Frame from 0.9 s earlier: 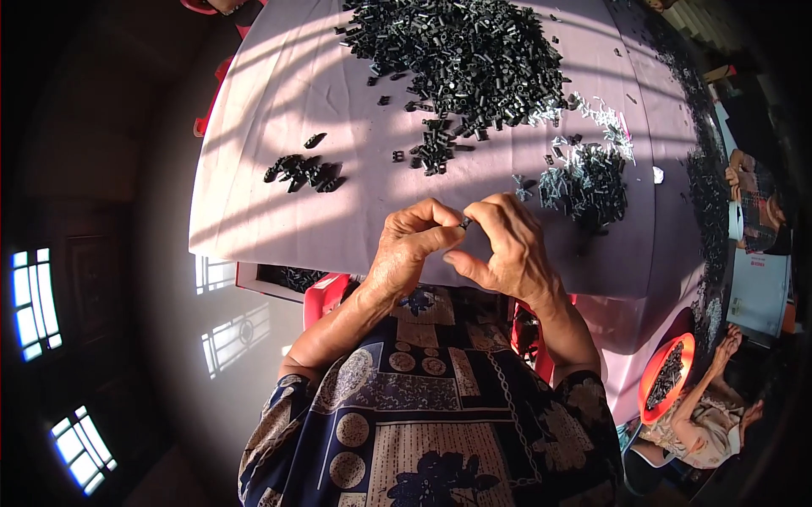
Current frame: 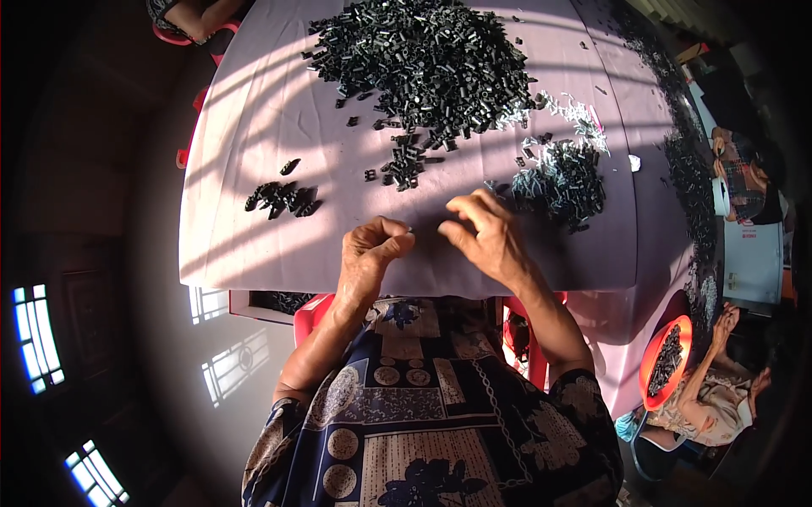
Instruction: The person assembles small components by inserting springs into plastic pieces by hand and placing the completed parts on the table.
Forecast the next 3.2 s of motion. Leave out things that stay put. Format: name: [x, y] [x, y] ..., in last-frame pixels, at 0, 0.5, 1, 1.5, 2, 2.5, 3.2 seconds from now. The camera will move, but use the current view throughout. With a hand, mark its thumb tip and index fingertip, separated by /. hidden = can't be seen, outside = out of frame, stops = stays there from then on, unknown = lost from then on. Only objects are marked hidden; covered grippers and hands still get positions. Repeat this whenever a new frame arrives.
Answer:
small black plastic piece: [410, 231] [344, 226] [285, 223] stops
small black plastic piece: hidden hidden hidden hidden hidden [376, 199] [374, 244]
tiny metal spring: hidden hidden [431, 197] [446, 186] [461, 172] [424, 201] [379, 244]
left hand: [419, 253]/[417, 253] [274, 227]/[266, 222] [329, 201]/[323, 193] [378, 174]/[381, 163] [383, 127]/[378, 119] [386, 220]/[383, 212] [386, 263]/[384, 257]
right hand: [455, 240]/[465, 221] [477, 187]/[481, 184] [448, 206]/[449, 197] [464, 194]/[464, 189] [477, 184]/[479, 177] [439, 210]/[442, 205] [393, 259]/[391, 253]

